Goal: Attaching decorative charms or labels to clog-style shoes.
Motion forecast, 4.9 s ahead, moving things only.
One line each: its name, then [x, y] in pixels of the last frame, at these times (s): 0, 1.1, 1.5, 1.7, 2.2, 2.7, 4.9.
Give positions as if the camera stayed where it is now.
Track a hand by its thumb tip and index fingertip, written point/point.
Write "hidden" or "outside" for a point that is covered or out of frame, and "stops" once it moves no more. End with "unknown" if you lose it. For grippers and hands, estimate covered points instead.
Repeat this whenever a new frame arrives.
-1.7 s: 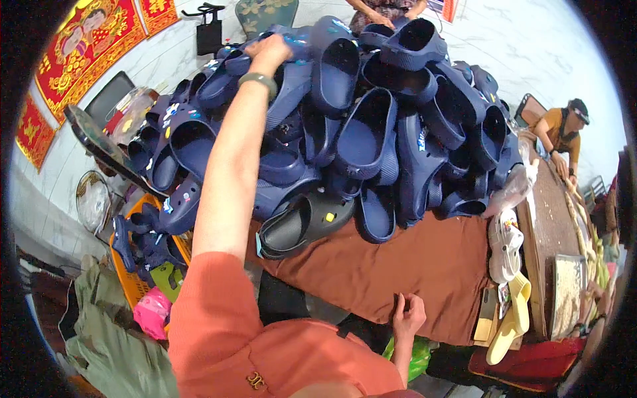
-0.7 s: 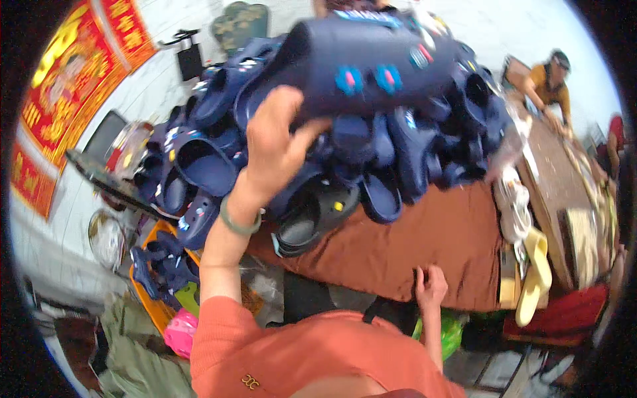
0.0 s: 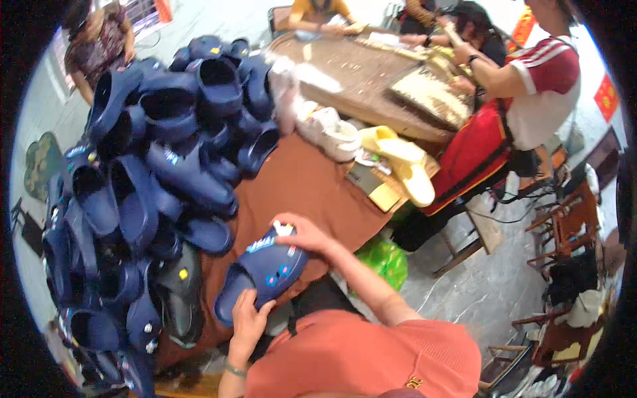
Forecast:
navy blue clog: [261, 274] [264, 266] [261, 267] [262, 270] [260, 264] [258, 271] [247, 272]
white bunny charm: [284, 229] [288, 223] [287, 239] [293, 224] [305, 196] hidden hidden
blue Alice label charm: [261, 244] [265, 241] [267, 242] [266, 242] [264, 237] [265, 241] [274, 211]
blue flower charm: [284, 270] [287, 264] [286, 267] [287, 267] [278, 264] [280, 264] [266, 264]
left hand: [272, 302]/[258, 298] [275, 264]/[274, 253] [278, 263]/[277, 253] [277, 265]/[278, 255] [277, 260]/[277, 247] [278, 267]/[275, 251] [258, 257]/[265, 249]
right hand: [277, 241]/[275, 225] [286, 232]/[290, 222] [289, 238]/[291, 234] [289, 239]/[291, 236] [303, 203]/[307, 191] [277, 244]/[264, 231] [278, 238]/[270, 231]

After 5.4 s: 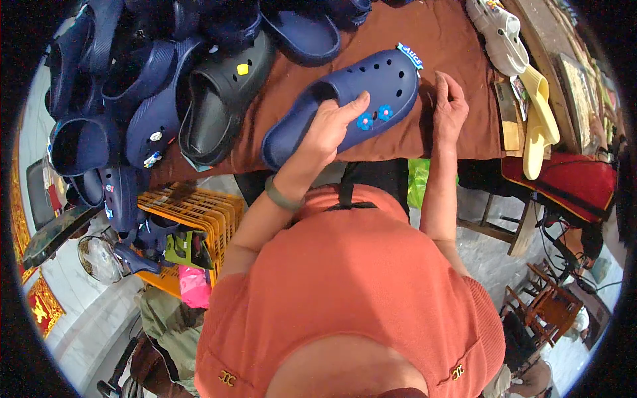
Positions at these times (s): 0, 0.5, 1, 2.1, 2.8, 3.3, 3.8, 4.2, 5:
white bunny charm: hidden hidden hidden [421, 59] [421, 59] [421, 59] [415, 56] [422, 59] [398, 70]
blue Alice label charm: [410, 56] [410, 56] [410, 56] [421, 45] [430, 56] stops
blue flower charm: [384, 112] [386, 112] [387, 88] [434, 42] stops
blue flower charm: [365, 122] [362, 121] [358, 121] [361, 114] hidden hidden hidden [457, 54] [457, 54]
left hand: [369, 92]/[378, 88] [364, 94]/[374, 87] [362, 92]/[373, 88] [353, 77]/[370, 83] [345, 82]/[363, 82] [353, 82]/[364, 82] [355, 80]/[365, 84] [359, 82]/[367, 84] [363, 87]/[370, 82]
right hand: [440, 78]/[438, 74] [373, 122]/[377, 86] [380, 88]/[381, 76] [421, 61]/[417, 49] [347, 109]/[351, 77] [392, 67]/[388, 57] [421, 61]/[424, 46] [430, 66]/[431, 55] [407, 85]/[409, 70]

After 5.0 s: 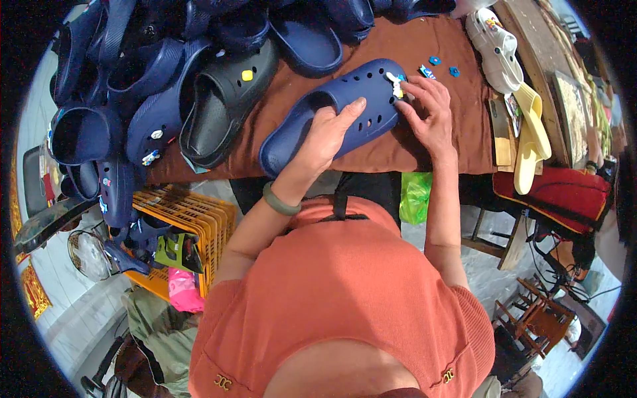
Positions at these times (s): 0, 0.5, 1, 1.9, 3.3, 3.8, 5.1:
white bunny charm: [395, 85] [399, 83] [391, 72] [398, 70] [388, 71] stops
right hand: [403, 100]/[406, 85] [410, 95]/[412, 81] [399, 90]/[399, 73] [414, 82]/[409, 73] [401, 86]/[403, 78] [401, 101]/[399, 84] [429, 84]/[436, 81]

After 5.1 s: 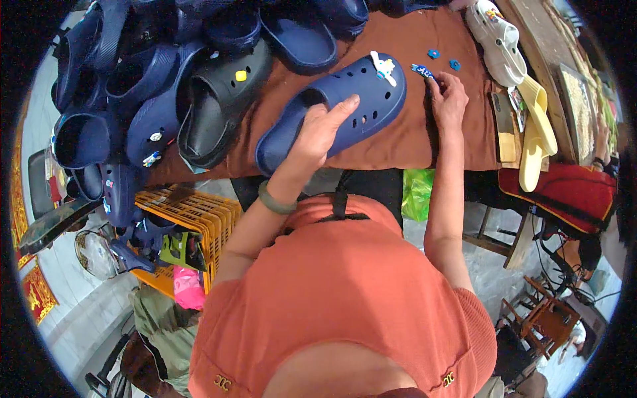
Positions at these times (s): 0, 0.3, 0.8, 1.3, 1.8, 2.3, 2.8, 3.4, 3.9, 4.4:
navy blue clog: [334, 109] [341, 118] [337, 120] [335, 122] [334, 123] [344, 115] [344, 108] [335, 106] stops
white bunny charm: [383, 68] [405, 86] hidden hidden hidden [404, 85] [392, 71] [384, 65] stops
blue Alice label charm: [422, 71] [426, 67] [367, 82] [366, 80] [360, 85] [372, 83] [361, 73] [351, 68] stops
blue flower charm: [433, 54] [433, 54] [433, 54] [433, 54] [433, 54] [433, 54] [433, 54] [424, 64] [358, 115] [354, 119]
left hand: [354, 97]/[362, 93] [372, 119]/[375, 106] [372, 115]/[378, 105] [373, 115]/[379, 105] [372, 116]/[378, 107] [368, 112]/[375, 106] [352, 100]/[360, 99] [343, 84]/[358, 89] [344, 82]/[363, 96] [352, 93]/[355, 113]
right hand: [430, 78]/[436, 75] [434, 77]/[435, 69] [380, 79]/[381, 72] [383, 87]/[377, 77] [401, 90]/[373, 84] [430, 85]/[427, 71] [440, 93]/[440, 88] [427, 71]/[426, 65] [364, 127]/[369, 117] [360, 138]/[360, 122]

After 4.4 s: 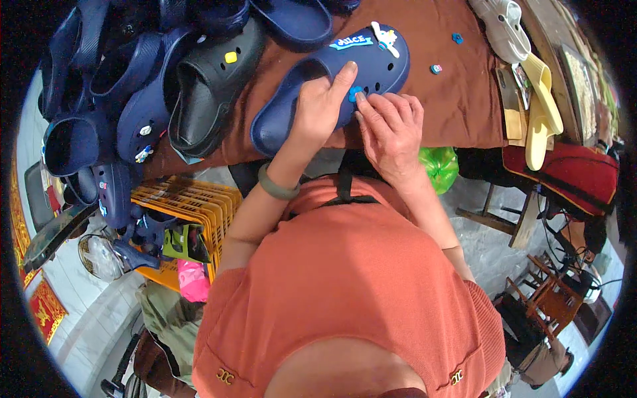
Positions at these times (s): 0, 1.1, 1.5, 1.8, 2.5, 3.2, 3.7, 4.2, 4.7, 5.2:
small round pink and blue charm: [436, 69] [429, 70] [383, 85] stops
blue flower charm: [458, 39] [458, 39] [458, 39] [458, 39] [458, 39] [458, 39] [458, 39] [450, 39] [415, 63] [396, 66]
left hand: [351, 68]/[355, 89] [362, 82]/[363, 75] [362, 83]/[362, 81] [362, 83]/[364, 84] [360, 90]/[370, 88] [361, 90]/[371, 88] [361, 88]/[367, 81] [362, 87]/[364, 79] [364, 89]/[365, 72] [365, 85]/[367, 74]
right hand: [362, 115]/[362, 98] [428, 76]/[429, 68] [381, 95]/[386, 83] [379, 98]/[381, 88] [384, 104]/[383, 88] [391, 118]/[384, 91] [398, 91]/[394, 79] [449, 41]/[455, 36] [416, 69]/[420, 62] [401, 74]/[407, 65]

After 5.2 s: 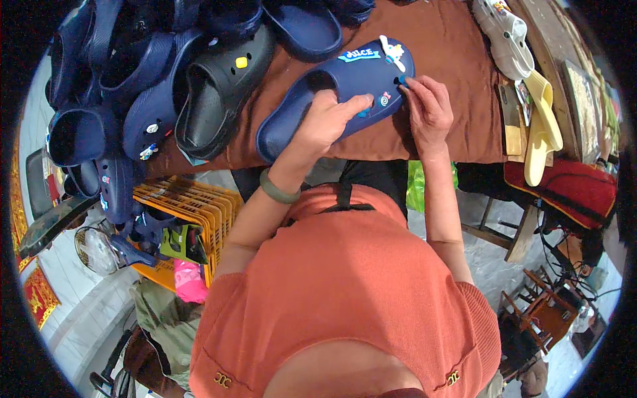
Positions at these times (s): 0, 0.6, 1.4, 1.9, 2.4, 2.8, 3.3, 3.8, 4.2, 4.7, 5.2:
white bunny charm: [393, 53] [393, 52] [392, 53] [387, 49] [380, 54] [387, 49] stops
blue flower charm: [402, 81] [393, 81] [395, 80] [394, 78] [388, 83] [391, 75] [393, 76] [394, 75] [391, 80] stops
left hand: [371, 98]/[373, 87] [372, 94]/[379, 93] [371, 94]/[376, 98] [365, 91]/[366, 90] [356, 100]/[361, 92] [363, 97]/[370, 91] [362, 99]/[371, 89] [364, 98]/[371, 94] [361, 97]/[365, 90] [343, 94]/[346, 108] [350, 101]/[340, 115]
right hand: [406, 88]/[412, 80] [404, 94]/[400, 82] [393, 99]/[396, 81] [380, 107]/[387, 85] [372, 105]/[380, 93] [380, 96]/[384, 86] [383, 105]/[389, 92] [380, 115]/[383, 96] [378, 119]/[381, 99] [373, 118]/[379, 99] [359, 111]/[362, 96]

